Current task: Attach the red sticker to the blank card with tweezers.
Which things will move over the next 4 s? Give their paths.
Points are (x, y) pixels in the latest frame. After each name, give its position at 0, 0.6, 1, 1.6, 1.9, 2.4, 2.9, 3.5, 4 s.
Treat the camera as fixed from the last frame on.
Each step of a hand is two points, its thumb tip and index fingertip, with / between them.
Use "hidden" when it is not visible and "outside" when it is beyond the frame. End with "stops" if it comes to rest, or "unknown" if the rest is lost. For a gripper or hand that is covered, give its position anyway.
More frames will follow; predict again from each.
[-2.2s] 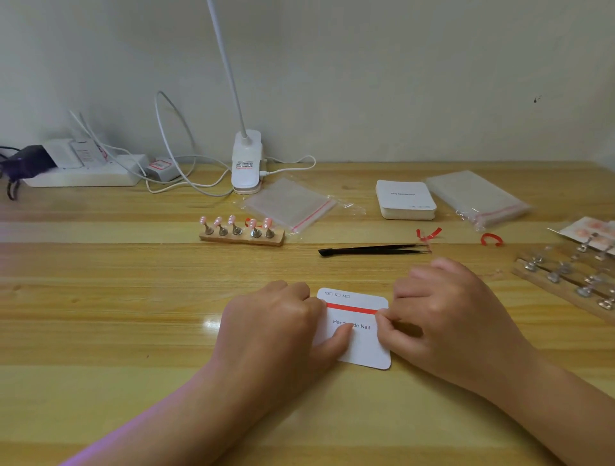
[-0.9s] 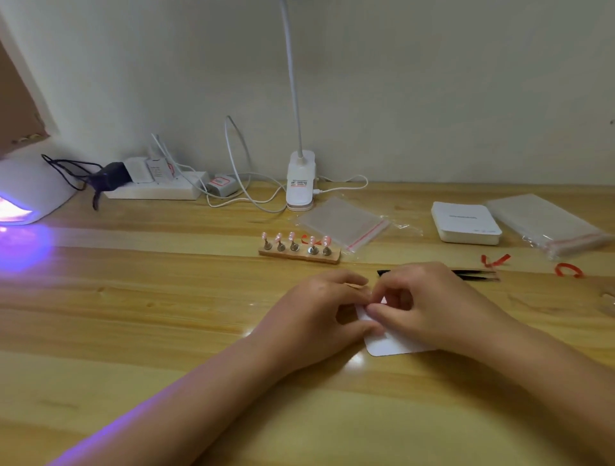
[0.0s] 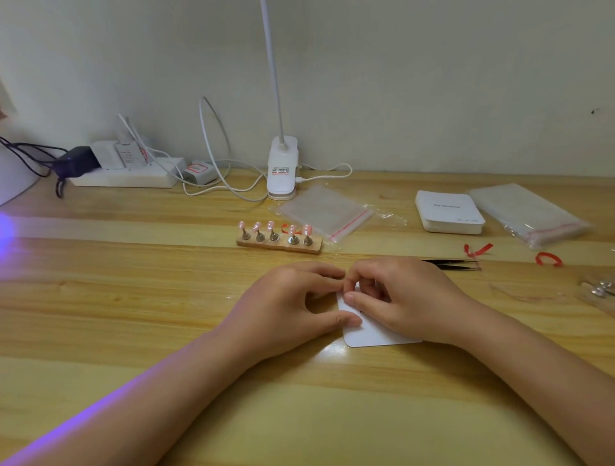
white Handmade Nail card: (376, 318) (374, 316) (376, 311) (376, 311) (375, 316) (371, 306) (370, 306) (371, 294) (372, 295)
red sticker backing strip: hidden hidden (354, 294) (372, 294) (372, 299) (371, 287) (370, 285) hidden hidden
left hand: (363, 318)/(366, 287) (362, 318)/(363, 278) (359, 318)/(354, 278) (357, 319)/(338, 317) (359, 308)/(330, 282) (359, 300)/(344, 265) (341, 282)/(354, 279) (342, 276)/(357, 272) (344, 276)/(355, 272)
right hand: (339, 297)/(352, 306) (337, 291)/(347, 301) (351, 285)/(355, 291) (354, 293)/(363, 283) (349, 295)/(359, 286) (353, 275)/(358, 281) (364, 276)/(356, 266) (342, 278)/(345, 279) (341, 279)/(341, 281)

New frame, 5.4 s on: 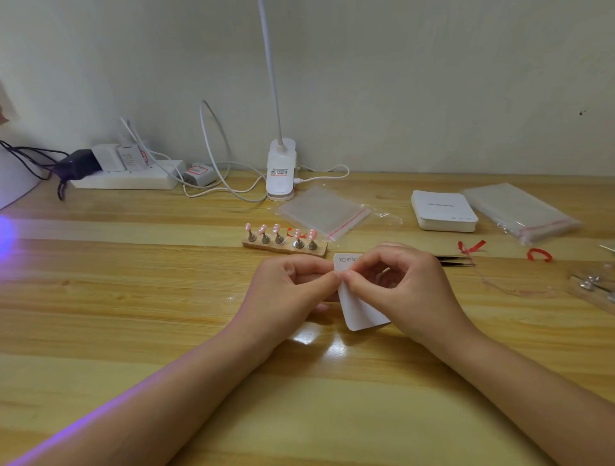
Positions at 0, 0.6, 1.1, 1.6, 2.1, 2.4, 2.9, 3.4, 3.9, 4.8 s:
white Handmade Nail card: (370, 290) (368, 292) (368, 291) (368, 291) (367, 291) (367, 291) (368, 292) (368, 292) (362, 266) (388, 282)
red sticker backing strip: hidden (348, 275) (347, 274) (345, 273) hidden hidden hidden hidden (357, 248) (396, 265)
left hand: (342, 274)/(353, 271) (341, 275)/(353, 274) (339, 273)/(351, 275) (339, 273)/(349, 273) (344, 272)/(351, 270) (345, 271)/(356, 268) (346, 273)/(359, 270) (348, 272)/(361, 272) (327, 256)/(347, 251) (401, 275)/(396, 258)
right hand: (339, 276)/(343, 278) (346, 277)/(354, 280) (343, 275)/(343, 277) (344, 277)/(345, 278) (339, 270)/(341, 271) (337, 273)/(342, 272) (340, 274)/(344, 276) (338, 274)/(345, 273) (398, 208)/(396, 212) (411, 271)/(399, 278)

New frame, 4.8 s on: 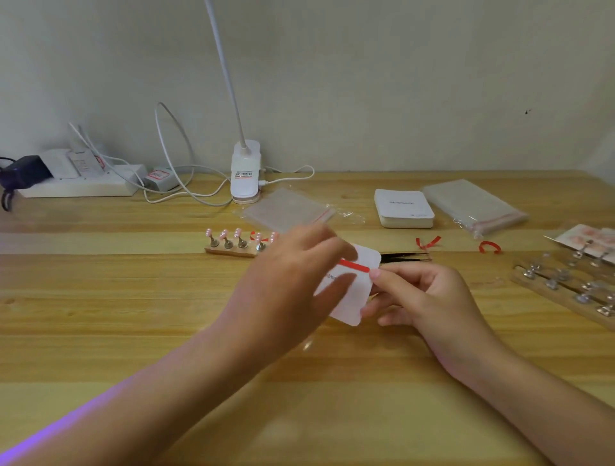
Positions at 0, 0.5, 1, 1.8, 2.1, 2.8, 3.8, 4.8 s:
white Handmade Nail card: (344, 282) (343, 300) (342, 303) (340, 302) (338, 303) (334, 304) stops
red sticker backing strip: (351, 265) (356, 275) (361, 285) (357, 284) (355, 284) (329, 283) stops
left hand: (354, 275)/(350, 259) (354, 278)/(352, 282) (354, 286)/(351, 285) (353, 285)/(349, 289) (353, 288)/(355, 289) (360, 282)/(356, 286) (349, 291)/(362, 288) (348, 286)/(356, 284)
right hand: (366, 270)/(353, 277) (366, 279)/(358, 295) (362, 283)/(356, 298) (359, 285)/(356, 302) (358, 287)/(356, 303) (354, 287)/(346, 301) (358, 287)/(354, 305) (360, 288)/(354, 302)

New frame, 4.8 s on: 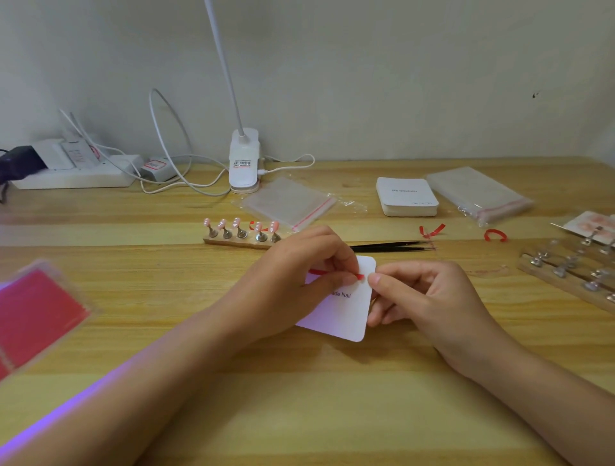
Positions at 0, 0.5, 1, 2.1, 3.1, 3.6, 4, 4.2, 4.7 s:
white Handmade Nail card: (335, 295) (337, 299) (332, 302) (336, 300) (336, 300) (335, 299) (336, 302) (341, 296) (344, 284)
red sticker backing strip: (333, 274) (357, 280) (354, 283) (358, 282) (345, 280) (356, 281) (352, 277) (350, 275) (316, 240)
left hand: (351, 275)/(359, 273) (350, 272)/(355, 280) (351, 279)/(357, 279) (345, 267)/(348, 276) (355, 274)/(355, 276) (347, 273)/(352, 280) (337, 272)/(349, 284) (332, 263)/(346, 274) (308, 218)/(308, 224)
right hand: (363, 277)/(357, 291) (362, 278)/(357, 294) (360, 280)/(354, 297) (363, 280)/(354, 295) (364, 281)/(354, 298) (365, 279)/(355, 298) (364, 279)/(356, 297) (370, 275)/(362, 291) (376, 266)/(368, 287)

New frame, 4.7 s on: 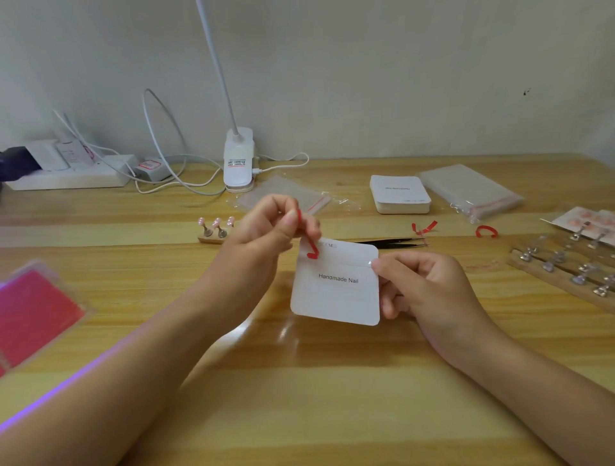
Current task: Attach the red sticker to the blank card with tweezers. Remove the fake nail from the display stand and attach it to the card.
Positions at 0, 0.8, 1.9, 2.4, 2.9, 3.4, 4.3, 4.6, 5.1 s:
white Handmade Nail card: (336, 281) (344, 317) stops
red sticker backing strip: (307, 237) (240, 258) (434, 209) (421, 221) stops
wooden nail display stand: (241, 239) (241, 239) (241, 239) (255, 241) (300, 239) (293, 249) (344, 258) stops
black tweezers: (372, 244) (372, 244) (372, 244) (372, 244) (369, 244) (389, 215) (354, 232) stops
pink fake nail: (268, 224) (268, 224) (268, 224) (283, 222) (331, 221) (325, 225) (376, 233) stops
pink fake nail: (252, 224) (252, 224) (252, 224) (267, 222) (317, 221) (310, 226) (361, 235) hidden hidden
left hand: (299, 216)/(299, 222) (269, 275)/(258, 257) (201, 243)/(192, 181) (219, 244)/(224, 222) (263, 243)/(268, 221) (258, 256)/(261, 236) (342, 245)/(338, 208) (389, 244)/(389, 209) (383, 239)/(381, 211)
right hand: (368, 263)/(359, 283) (370, 270)/(395, 299) (437, 208)/(431, 225) (394, 181)/(392, 194) (371, 241)/(364, 235) (396, 208)/(393, 212) (382, 203)/(369, 206) (385, 242)/(375, 237) (383, 237)/(379, 241)

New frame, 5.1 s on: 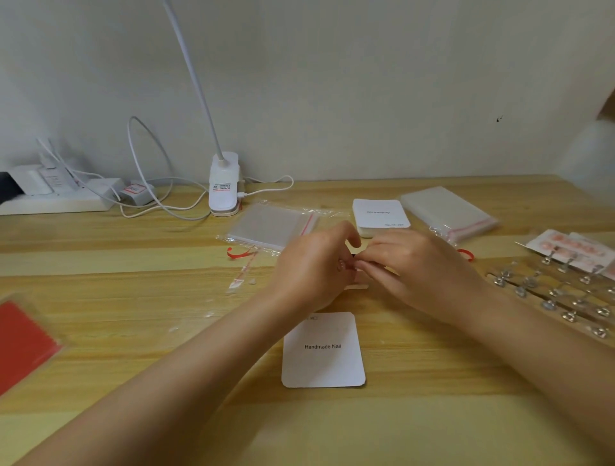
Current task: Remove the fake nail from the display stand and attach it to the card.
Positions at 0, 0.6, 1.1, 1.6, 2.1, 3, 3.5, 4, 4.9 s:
pink fake nail: (354, 261) (367, 242) (306, 317) (296, 323) (298, 328) stops
pink fake nail: hidden hidden (337, 266) (337, 266) (337, 266) (337, 266) (337, 266) (339, 265) (350, 234)
left hand: (362, 266)/(360, 239) (348, 260)/(347, 211) (290, 357)/(292, 330) (294, 361)/(297, 332) (297, 361)/(294, 330) (297, 362)/(295, 328) (306, 335)/(299, 310) (349, 267)/(350, 227) (343, 271)/(349, 223)
right hand: (360, 266)/(357, 268) (367, 237)/(358, 242) (309, 321)/(307, 319) (300, 319)/(316, 328) (299, 333)/(308, 335) (302, 320)/(318, 347) (336, 278)/(333, 284) (343, 274)/(342, 267) (355, 229)/(348, 238)

